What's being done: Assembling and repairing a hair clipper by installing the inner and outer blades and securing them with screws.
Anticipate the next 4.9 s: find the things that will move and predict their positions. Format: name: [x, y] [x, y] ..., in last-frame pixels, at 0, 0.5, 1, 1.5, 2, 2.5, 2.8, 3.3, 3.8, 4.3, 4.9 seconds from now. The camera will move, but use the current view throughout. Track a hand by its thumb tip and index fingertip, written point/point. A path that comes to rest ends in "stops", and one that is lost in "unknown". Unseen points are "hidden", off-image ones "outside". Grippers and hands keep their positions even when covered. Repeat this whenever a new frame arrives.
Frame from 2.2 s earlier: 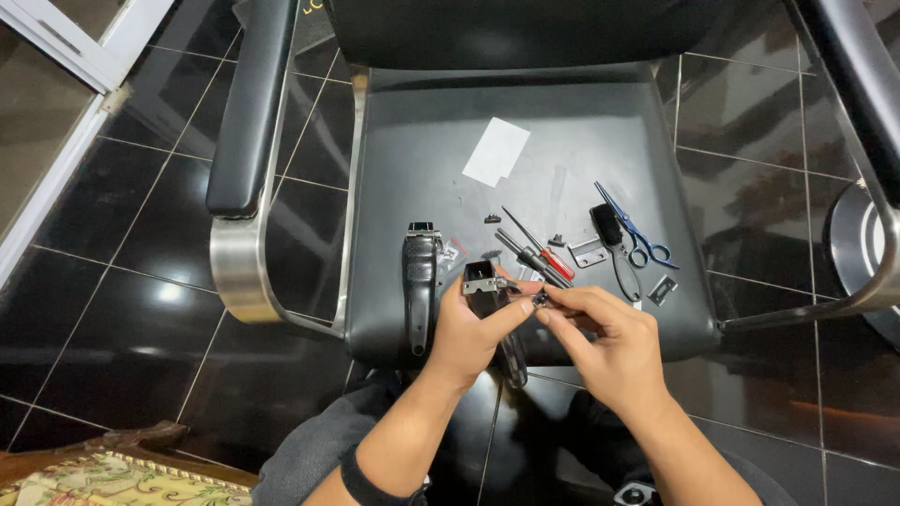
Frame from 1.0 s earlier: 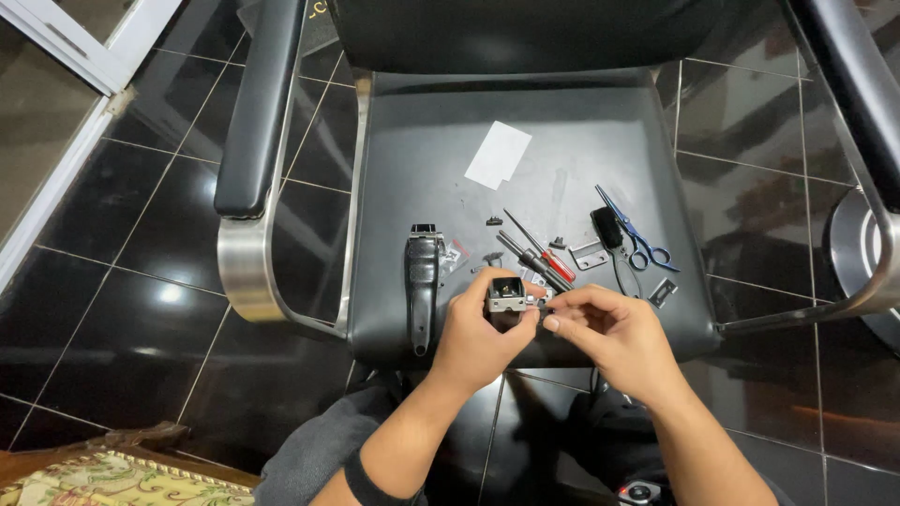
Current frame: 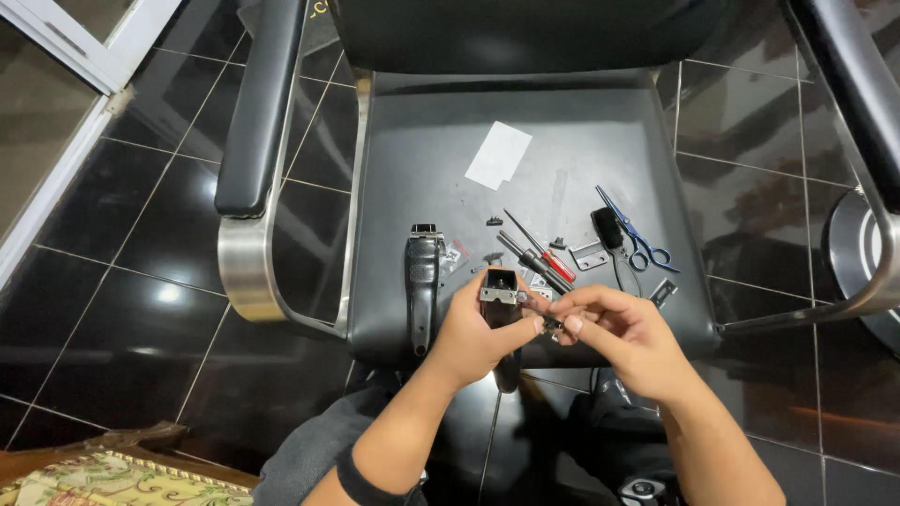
black hair clipper body with open head: [502, 323] [504, 336] [511, 314] [524, 325] [523, 328] [531, 336] [526, 361] [521, 361] [508, 360] [508, 359] [524, 361]
small black plastic blade driver: [551, 323] [546, 333] [556, 304] [539, 309] [535, 313] [538, 310] [535, 310] hidden hidden hidden hidden
small silver inner blade: hidden hidden hidden hidden hidden [539, 292] [539, 292] [539, 292] [539, 292] [544, 295] [571, 299]
left hand: [539, 323]/[528, 298] [537, 331]/[533, 306] [546, 319]/[535, 297] [551, 333]/[536, 297] [548, 332]/[534, 300] [560, 337]/[551, 312] [539, 310]/[555, 323] [528, 303]/[545, 324] [507, 292]/[526, 320] [517, 296]/[528, 316] [516, 296]/[542, 329]
right hand: [569, 321]/[554, 310] [562, 338]/[549, 322] [571, 315]/[575, 301] [553, 334]/[555, 313] [553, 334]/[554, 315] [557, 319]/[556, 302] [558, 317]/[553, 310] [571, 307]/[563, 301] [596, 297]/[592, 288] [552, 305]/[552, 280] [585, 310]/[577, 299]

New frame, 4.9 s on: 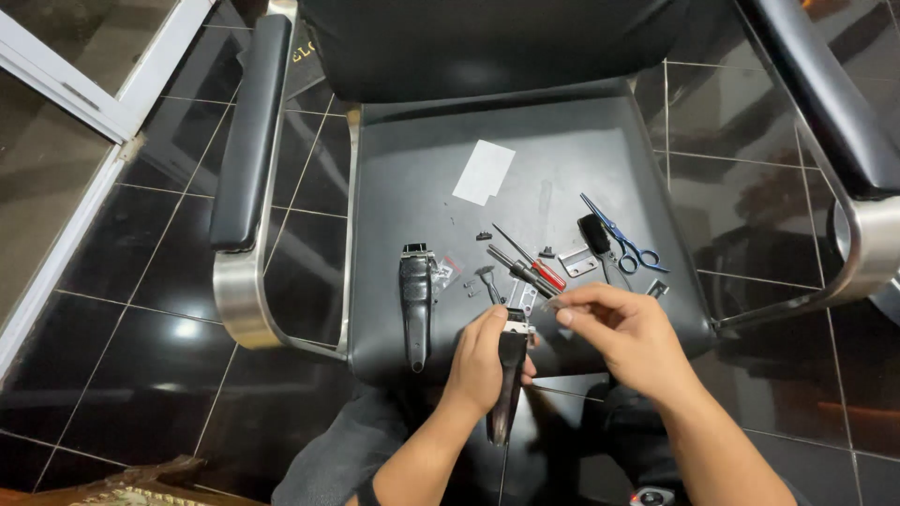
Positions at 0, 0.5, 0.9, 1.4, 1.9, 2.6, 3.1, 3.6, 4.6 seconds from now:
black hair clipper body with open head: [509, 370] [523, 372] [525, 374] [526, 375] [525, 369] [525, 368] [522, 362] stops
small silver inner blade: [548, 305] [533, 325] [535, 327] [532, 323] [528, 325] stops
left hand: [497, 306]/[526, 336] [505, 312]/[542, 336] [518, 318]/[545, 337] [524, 326]/[545, 337] [525, 322]/[543, 337] [529, 329]/[543, 339] [534, 334]/[543, 338] stops
right hand: [564, 315]/[556, 305] [553, 329]/[548, 321] [552, 328]/[553, 316] [551, 325]/[552, 313] [551, 323]/[548, 313] [550, 334]/[548, 333] stops

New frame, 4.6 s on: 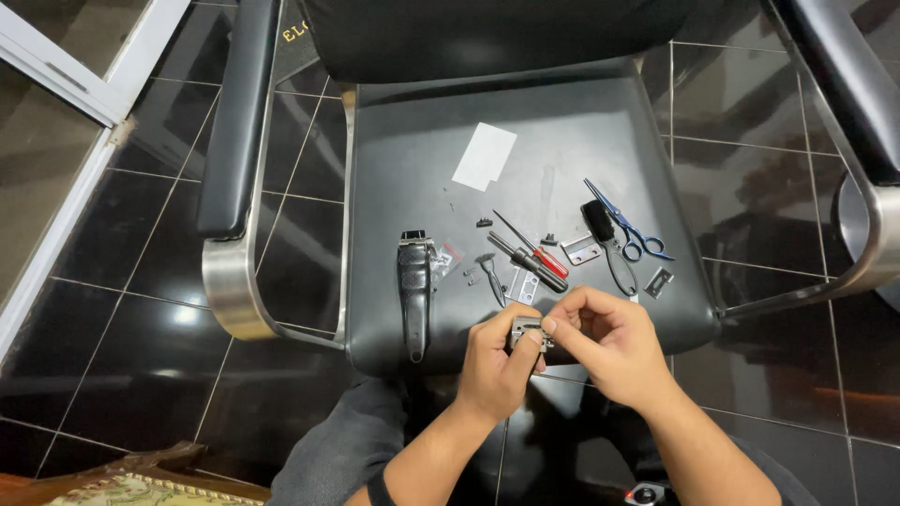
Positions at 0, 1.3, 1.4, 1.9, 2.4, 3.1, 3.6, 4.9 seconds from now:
black hair clipper body with open head: [525, 354] [483, 343] [483, 346] [488, 346] [484, 344] [457, 337] [468, 343] [478, 343]
small silver inner blade: [529, 325] [473, 288] [473, 291] [479, 291] [472, 289] [438, 280] [454, 285] [465, 290]
dark and silver outer blade: [523, 285] [518, 285] [520, 284] [536, 278] [535, 284] [539, 292] [536, 300] [537, 300]
left hand: [539, 329]/[545, 334] [474, 294]/[499, 304] [472, 295]/[495, 301] [480, 296]/[501, 306] [473, 294]/[494, 301] [438, 286]/[466, 290] [453, 288]/[483, 302] [468, 293]/[490, 300]
right hand: [552, 327]/[554, 330] [525, 304]/[526, 271] [532, 306]/[528, 275] [548, 288]/[548, 272] [555, 286]/[556, 276] [559, 293]/[564, 281] [554, 301]/[561, 291] [540, 308]/[558, 290]

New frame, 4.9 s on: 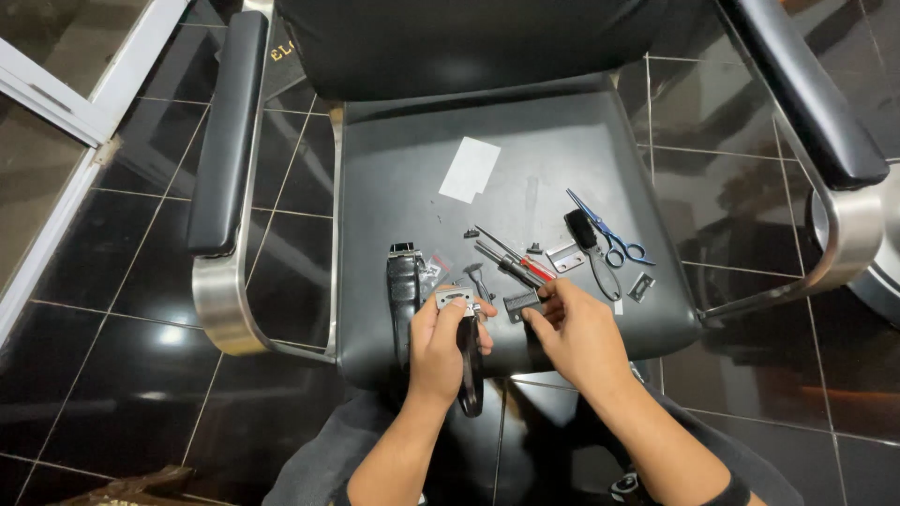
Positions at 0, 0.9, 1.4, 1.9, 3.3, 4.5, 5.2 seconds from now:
black hair clipper body with open head: [467, 349] [471, 352] [475, 355] [478, 355] [482, 354] [487, 350] [488, 349]
small silver inner blade: [453, 297] [459, 300] [466, 301] [470, 304] [475, 305] [485, 313] [486, 313]
black and silver outer blade with logo: [565, 257] [565, 257] [559, 261] [554, 266] [541, 308] stops
left hand: [456, 299]/[477, 306] [461, 301]/[482, 309] [469, 304]/[487, 315] [473, 305]/[489, 315] [479, 307]/[496, 314] [492, 316]/[506, 320] [493, 317]/[505, 324]
right hand: [527, 313]/[544, 294] [533, 304]/[548, 295] [575, 283]/[564, 250] [558, 284]/[559, 258] [556, 311]/[561, 300] [560, 311]/[556, 284] [559, 307]/[554, 289]

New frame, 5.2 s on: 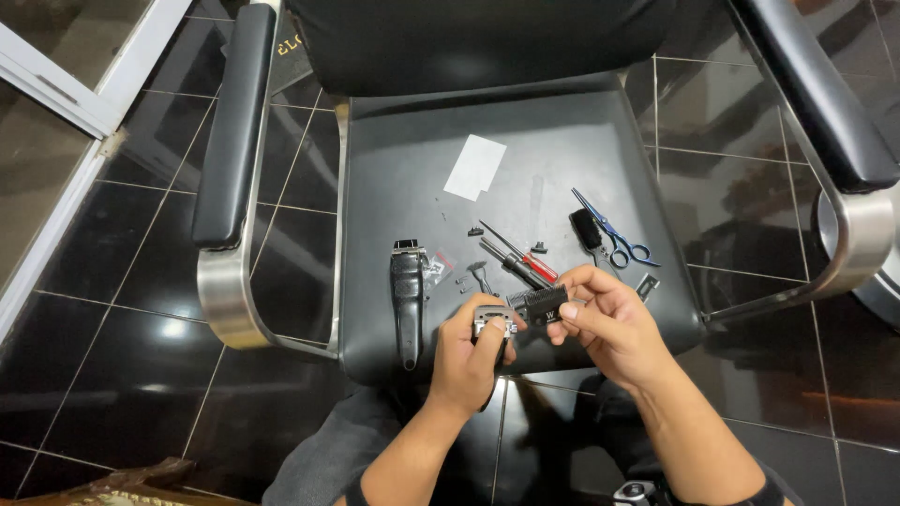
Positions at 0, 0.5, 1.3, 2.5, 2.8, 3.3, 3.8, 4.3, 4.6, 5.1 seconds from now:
black and silver outer blade with logo: [546, 305] [553, 299] [548, 296] [561, 277] [559, 280] [558, 280] [556, 281] [529, 312] [508, 318] [502, 318]
left hand: [500, 317]/[511, 325] [497, 316]/[510, 322] [498, 317]/[511, 321] [497, 322]/[511, 323] [497, 321]/[512, 325] [499, 322]/[513, 324] [499, 321]/[514, 325] [470, 312]/[509, 313] [468, 310]/[507, 311] [499, 320]/[511, 315]
right hand: [566, 308]/[561, 291] [572, 301]/[568, 286] [567, 296]/[563, 281] [580, 281]/[578, 267] [578, 282]/[576, 269] [577, 283]/[575, 270] [577, 283]/[575, 272] [547, 314]/[544, 306] [531, 328]/[531, 318] [525, 327]/[526, 320]

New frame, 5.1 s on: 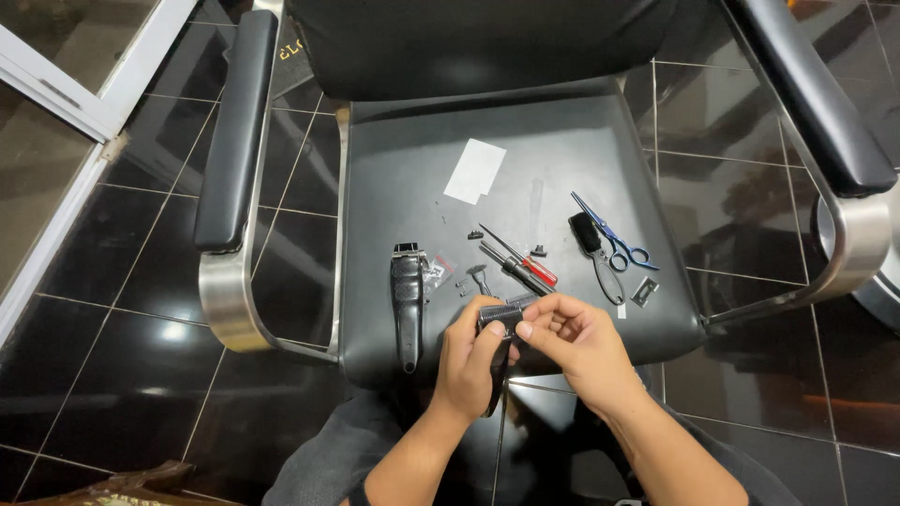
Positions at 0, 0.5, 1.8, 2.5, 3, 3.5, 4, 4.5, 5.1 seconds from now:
black hair clipper body with open head: [498, 358] [499, 357] [500, 353] [500, 355] [498, 357] [498, 357] [500, 357] [500, 358] [503, 396]
black and silver outer blade with logo: [501, 320] [501, 322] [498, 324] [498, 322] [497, 323] [496, 323] [497, 325] [497, 324] [516, 373]
left hand: [498, 322]/[510, 317] [503, 321]/[510, 323] [498, 321]/[512, 326] [499, 318]/[515, 325] [497, 317]/[511, 329] [496, 318]/[511, 328] [497, 319]/[512, 330] [497, 318]/[515, 328] [520, 369]/[530, 351]
right hand: [524, 330]/[525, 322] [519, 329]/[526, 329] [518, 332]/[519, 326] [516, 333]/[518, 324] [520, 334]/[518, 327] [519, 333]/[518, 328] [521, 335]/[518, 328] [522, 332]/[519, 327] [534, 401]/[539, 350]

